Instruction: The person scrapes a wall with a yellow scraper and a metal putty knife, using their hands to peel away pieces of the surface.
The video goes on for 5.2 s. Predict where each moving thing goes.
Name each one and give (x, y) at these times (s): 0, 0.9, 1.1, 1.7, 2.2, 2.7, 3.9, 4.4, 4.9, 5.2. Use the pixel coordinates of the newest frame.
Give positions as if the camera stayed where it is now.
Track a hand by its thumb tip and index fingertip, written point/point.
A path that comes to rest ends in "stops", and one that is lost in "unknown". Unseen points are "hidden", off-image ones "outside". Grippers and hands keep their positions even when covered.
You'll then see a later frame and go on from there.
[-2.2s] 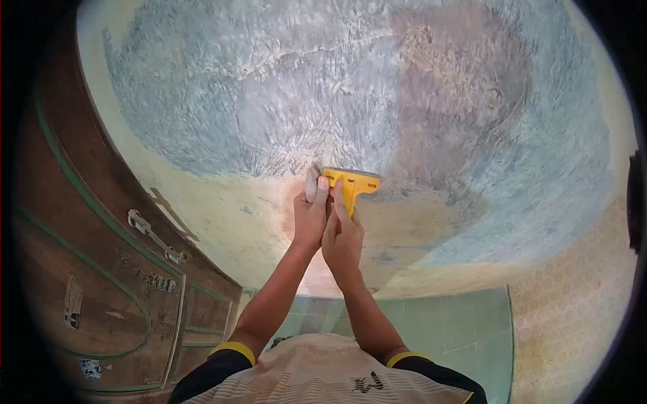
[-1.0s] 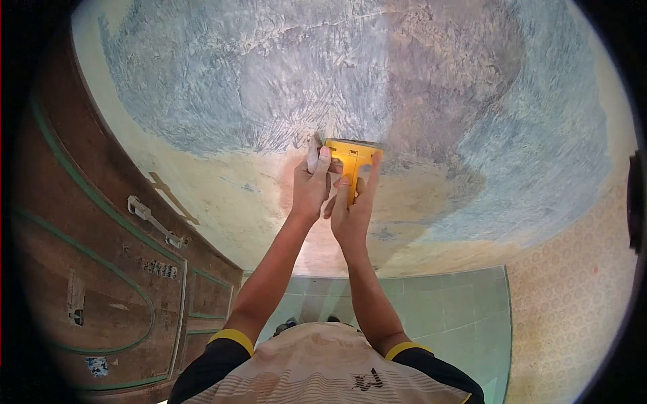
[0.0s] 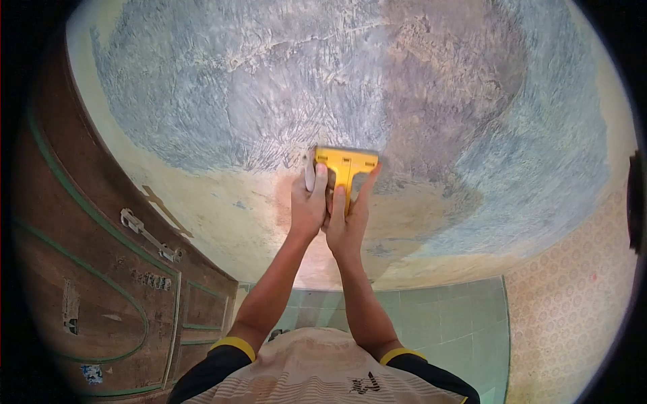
yellow T-shaped scraper: (346, 170) (345, 176) (346, 182) (345, 179) (346, 176) (335, 202) (326, 175) (326, 192) (338, 263) (345, 290)
slim gray metal knife: (309, 170) (311, 179) (311, 183) (310, 181) (310, 176) (302, 202) (293, 179) (301, 199) (290, 263) (314, 279)
left hand: (321, 165)/(331, 180) (323, 171)/(332, 188) (323, 174)/(332, 190) (322, 171)/(330, 187) (323, 169)/(332, 187) (314, 197)/(324, 212) (305, 171)/(315, 187) (313, 196)/(321, 207) (306, 259)/(308, 264) (329, 279)/(326, 278)
right hand: (342, 192)/(379, 171) (338, 199)/(368, 182) (341, 200)/(376, 181) (338, 199)/(373, 181) (341, 192)/(378, 174) (331, 220)/(366, 199) (321, 195)/(355, 174) (328, 213)/(360, 187) (338, 280)/(357, 243) (353, 305)/(357, 265)

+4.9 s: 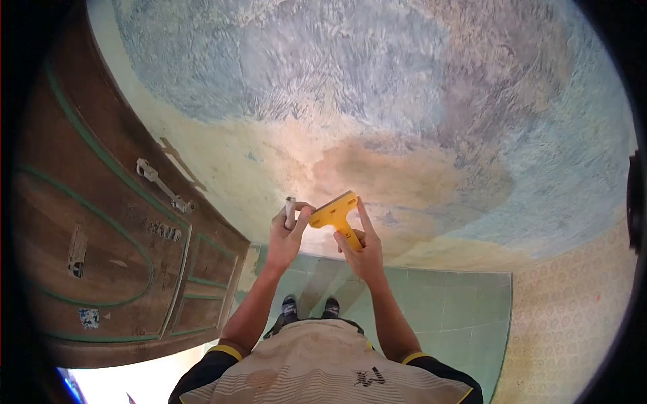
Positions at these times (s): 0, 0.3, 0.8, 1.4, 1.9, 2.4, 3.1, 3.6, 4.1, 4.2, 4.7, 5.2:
yellow T-shaped scraper: (338, 217) (342, 246) (361, 281) (312, 269) (226, 200) (195, 165) (209, 147) (210, 148) (214, 148) (211, 148) (215, 147) (206, 143)
slim gray metal knife: (290, 212) (311, 231) (336, 252) (270, 252) (186, 208) (176, 170) (196, 164) (194, 164) (198, 164) (198, 164) (207, 159) (198, 156)
left hand: (306, 209)/(308, 215) (326, 232)/(324, 232) (350, 260)/(345, 258) (280, 253)/(275, 256) (193, 209)/(200, 212) (183, 167)/(191, 168) (206, 150)/(214, 155) (205, 146)/(208, 147) (202, 146)/(209, 148) (202, 146)/(213, 149) (211, 143)/(223, 150) (204, 140)/(218, 153)
right hand: (336, 235)/(360, 201) (348, 264)/(357, 222) (369, 292)/(370, 257) (319, 278)/(321, 264) (222, 214)/(225, 210) (192, 179)/(189, 181) (215, 160)/(222, 162) (212, 162)/(221, 169) (221, 166)/(230, 167) (215, 163)/(217, 169) (224, 154)/(219, 170) (216, 150)/(212, 166)

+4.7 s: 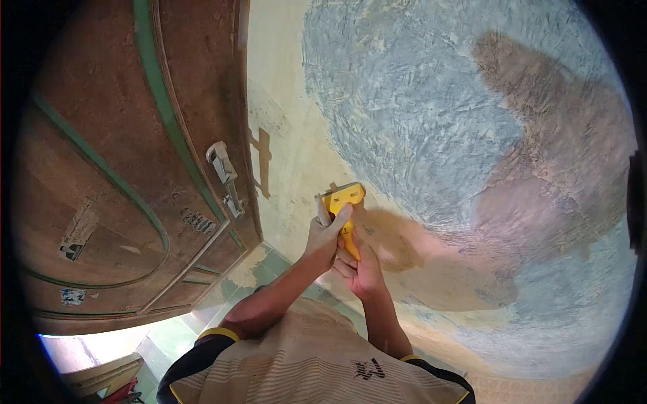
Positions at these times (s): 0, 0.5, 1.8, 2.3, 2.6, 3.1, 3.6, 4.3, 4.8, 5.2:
yellow T-shaped scraper: (345, 206) (340, 198) (337, 194) (341, 202) (336, 192) (337, 191) (327, 182) (333, 187) (336, 193) (331, 186)
slim gray metal knife: (322, 210) (318, 204) (318, 197) (323, 205) (316, 197) (318, 196) (309, 186) (314, 189) (320, 194) (313, 187)
left hand: (346, 202)/(343, 204) (341, 196)/(343, 214) (337, 194)/(338, 212) (346, 200)/(345, 217) (339, 191)/(336, 213) (337, 189)/(337, 208) (333, 182)/(330, 209) (337, 185)/(334, 207) (339, 188)/(335, 212) (335, 185)/(334, 209)
right hand: (357, 229)/(341, 243) (355, 223)/(338, 237) (348, 222)/(333, 233) (350, 226)/(334, 239) (346, 217)/(331, 230) (345, 215)/(333, 228) (339, 209)/(325, 221) (343, 213)/(327, 227) (344, 216)/(330, 229) (341, 210)/(327, 223)

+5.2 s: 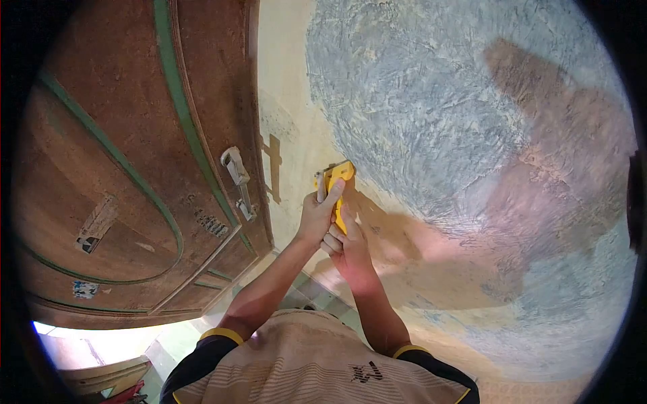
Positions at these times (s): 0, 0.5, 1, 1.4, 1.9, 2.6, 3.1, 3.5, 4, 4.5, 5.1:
yellow T-shaped scraper: (337, 185) (341, 194) (337, 186) (340, 195) (331, 184) (337, 197) (340, 198) (339, 199) (336, 188) stops
slim gray metal knife: (320, 187) (327, 195) (323, 188) (327, 196) (317, 186) (325, 198) (323, 198) (325, 202) (321, 192) stops
right hand: (346, 207)/(333, 219) (350, 214)/(335, 227) (347, 208)/(332, 222) (348, 216)/(335, 230) (341, 205)/(327, 219) (348, 217)/(331, 231) (349, 218)/(332, 232) (348, 220)/(333, 234) (345, 211)/(331, 224) (347, 209)/(331, 223) (345, 214)/(329, 228)

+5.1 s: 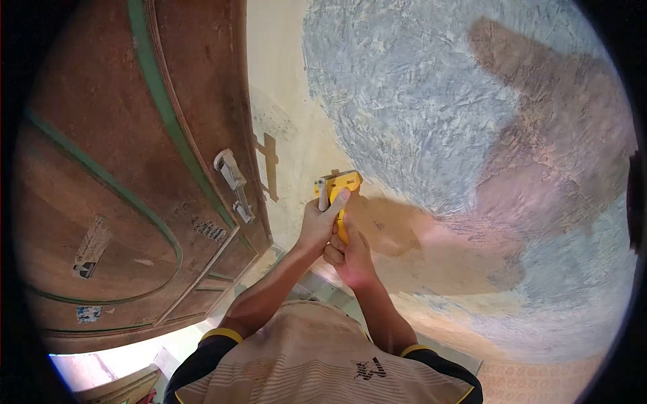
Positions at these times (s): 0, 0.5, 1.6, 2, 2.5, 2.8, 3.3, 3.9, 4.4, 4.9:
yellow T-shaped scraper: (340, 192) (339, 194) (356, 208) (363, 209) (358, 198) (357, 198) (355, 202) (349, 204) (347, 201) (334, 184)
slim gray metal knife: (323, 195) (322, 197) (341, 211) (346, 215) (343, 206) (341, 206) (339, 208) (335, 206) (333, 202) (318, 185)
left hand: (347, 193)/(345, 207) (346, 194)/(343, 210) (360, 204)/(361, 218) (366, 204)/(367, 221) (361, 197)/(367, 218) (357, 197)/(363, 218) (357, 198)/(360, 218) (356, 201)/(353, 221) (351, 199)/(348, 215) (341, 181)/(336, 204)
right hand: (351, 214)/(335, 230) (349, 215)/(333, 230) (368, 230)/(356, 243) (378, 233)/(363, 244) (377, 224)/(366, 235) (373, 223)/(363, 235) (369, 222)/(356, 238) (361, 222)/(345, 241) (358, 219)/(344, 241) (350, 205)/(331, 224)

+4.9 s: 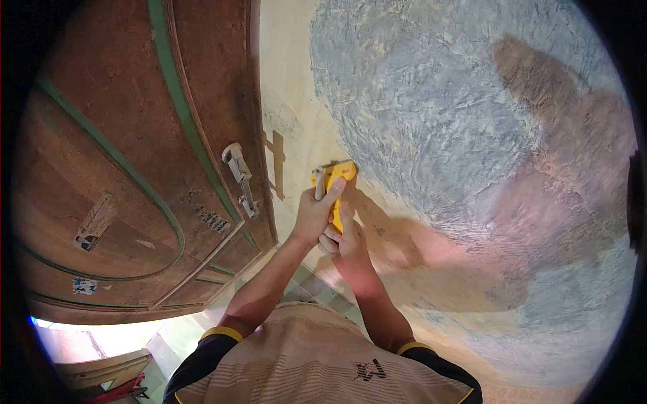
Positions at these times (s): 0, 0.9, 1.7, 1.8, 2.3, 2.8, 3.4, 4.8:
yellow T-shaped scraper: (336, 184) (336, 188) (340, 189) (345, 199) (342, 188) (343, 198) (334, 185) (326, 170)
slim gray metal knife: (319, 184) (320, 186) (325, 189) (332, 200) (324, 188) (329, 198) (318, 186) (310, 171)
left hand: (342, 181)/(336, 204) (343, 186)/(338, 204) (344, 187)/(342, 206) (353, 199)/(347, 219) (348, 187)/(345, 206) (351, 198)/(346, 217) (341, 184)/(336, 203) (334, 163)/(327, 188)
right hand: (349, 206)/(329, 224) (339, 207)/(321, 223) (351, 211)/(331, 228) (353, 217)/(337, 233) (352, 208)/(334, 225) (350, 218)/(334, 234) (344, 205)/(325, 222) (336, 185)/(316, 203)

